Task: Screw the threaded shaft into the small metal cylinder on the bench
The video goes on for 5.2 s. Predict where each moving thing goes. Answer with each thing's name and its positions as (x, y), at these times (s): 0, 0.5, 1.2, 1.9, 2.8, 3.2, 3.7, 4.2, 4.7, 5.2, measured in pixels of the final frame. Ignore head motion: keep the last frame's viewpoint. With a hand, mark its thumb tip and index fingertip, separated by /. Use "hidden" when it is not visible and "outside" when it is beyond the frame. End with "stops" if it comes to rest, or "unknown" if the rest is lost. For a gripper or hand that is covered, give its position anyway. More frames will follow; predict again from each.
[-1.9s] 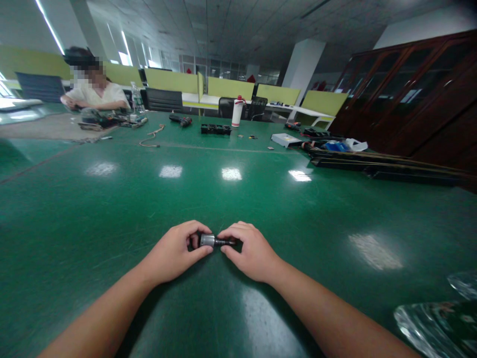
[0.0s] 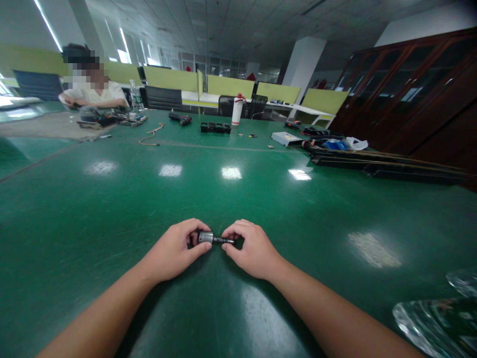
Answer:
black coil spring: (225, 241) (232, 240) (241, 233) (226, 242) (226, 242) (226, 242) (226, 243) (228, 238) (232, 235) (238, 233)
right hand: (227, 246)/(223, 242) (232, 244)/(227, 242) (240, 235)/(236, 234) (221, 247)/(218, 243) (221, 247)/(218, 243) (222, 248)/(217, 243) (223, 249)/(222, 244) (228, 242)/(227, 240) (228, 239)/(227, 238) (234, 236)/(231, 234)

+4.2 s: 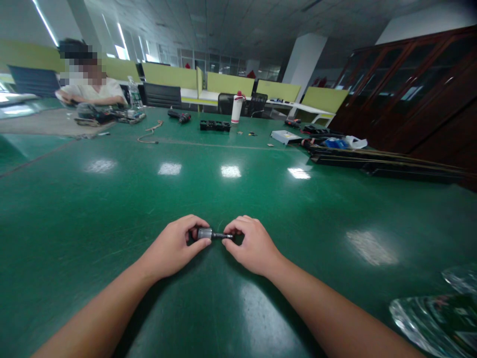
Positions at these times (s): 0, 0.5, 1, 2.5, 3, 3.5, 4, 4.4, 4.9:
black coil spring: (227, 236) (231, 233) (237, 231) (227, 237) (226, 237) (226, 237) (226, 235) (231, 231) (238, 228)
left hand: (210, 239)/(210, 231) (206, 237)/(208, 229) (205, 235)/(205, 227) (212, 249)/(214, 235) (211, 245)/(214, 236) (209, 239)/(211, 233) (208, 239)/(210, 232) (206, 236)/(208, 228) (206, 235)/(206, 228)
right hand: (227, 240)/(225, 238) (227, 237)/(225, 236) (233, 234)/(230, 232) (223, 242)/(219, 238) (220, 244)/(215, 238) (224, 242)/(220, 238) (226, 238)/(223, 235) (228, 236)/(225, 233) (234, 232)/(232, 228)

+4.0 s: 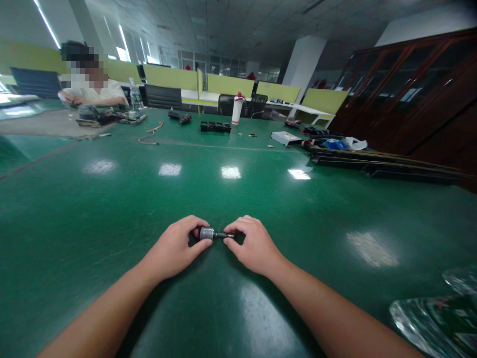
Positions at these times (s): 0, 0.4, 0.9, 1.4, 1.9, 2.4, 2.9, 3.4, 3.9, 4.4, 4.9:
black coil spring: (227, 236) (232, 232) (238, 229) (227, 240) (227, 241) (226, 245) (226, 244) stops
left hand: (209, 240)/(211, 233) (208, 237)/(209, 229) (207, 236)/(207, 228) (211, 249)/(211, 238) (213, 252)/(214, 240) (214, 250)/(214, 241) (213, 251)/(210, 244) (213, 251)/(210, 243) (213, 246)/(212, 240) stops
right hand: (227, 239)/(224, 236) (229, 237)/(226, 234) (235, 233)/(233, 229) (221, 245)/(218, 241) (225, 247)/(218, 239) (221, 252)/(218, 246) (220, 250)/(218, 245) (221, 249)/(219, 246) (225, 244)/(220, 241) stops

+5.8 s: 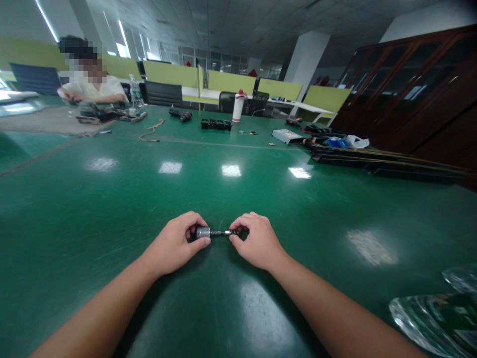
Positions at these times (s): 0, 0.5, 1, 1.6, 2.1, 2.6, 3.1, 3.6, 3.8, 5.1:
black coil spring: (236, 233) (227, 238) (226, 240) (227, 240) (227, 241) (226, 241) (226, 240) (226, 239) (227, 238) (240, 230)
left hand: (208, 239)/(207, 233) (209, 245)/(209, 236) (211, 247)/(211, 237) (212, 248)/(210, 240) (213, 247)/(210, 240) (212, 247)/(209, 240) (211, 247)/(209, 240) (210, 245)/(209, 238) (211, 243)/(208, 236) (209, 236)/(207, 229)
right hand: (233, 235)/(231, 233) (222, 243)/(220, 238) (221, 246)/(218, 241) (221, 248)/(218, 241) (221, 248)/(219, 242) (222, 248)/(221, 242) (224, 247)/(223, 242) (223, 245)/(224, 241) (225, 244)/(226, 240) (236, 234)/(235, 232)

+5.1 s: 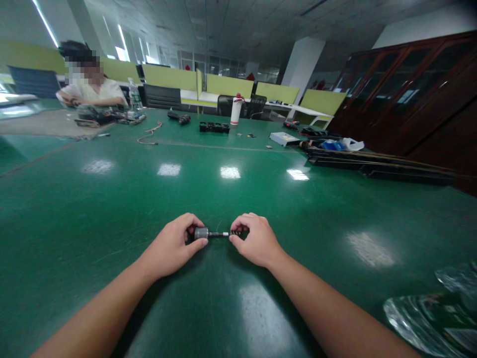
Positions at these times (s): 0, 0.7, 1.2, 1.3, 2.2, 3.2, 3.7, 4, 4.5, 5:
black coil spring: (237, 233) (224, 241) stops
left hand: (206, 238)/(205, 232) (210, 247)/(208, 238) stops
right hand: (233, 236)/(233, 234) (224, 245)/(214, 238) (221, 248)/(213, 240) (221, 249)/(213, 241) (219, 248)/(214, 244) (220, 249)/(216, 243) stops

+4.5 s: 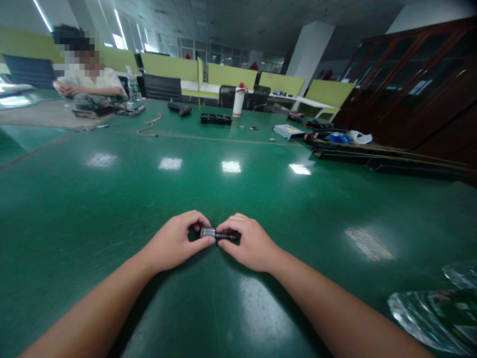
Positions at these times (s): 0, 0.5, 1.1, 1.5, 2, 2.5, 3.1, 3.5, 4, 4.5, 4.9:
black coil spring: (225, 236) (226, 237) (226, 235) (235, 226) (241, 220) (235, 227) (234, 225) (229, 233) (224, 236) (224, 233) (223, 231)
left hand: (213, 238)/(211, 232) (213, 239)/(210, 233) (214, 239)/(210, 233) (211, 230)/(207, 228) (210, 230)/(205, 227) (211, 230)/(207, 226) (210, 228)/(207, 225) (212, 237)/(210, 231) stops
right hand: (221, 243)/(217, 237) (222, 244)/(219, 239) (224, 240)/(224, 237) (230, 230)/(228, 228) (238, 224)/(233, 220) (230, 231)/(225, 227) (228, 232)/(226, 220) (221, 241)/(220, 232) (233, 244)/(212, 222) (224, 238)/(217, 233) (222, 235)/(216, 231)

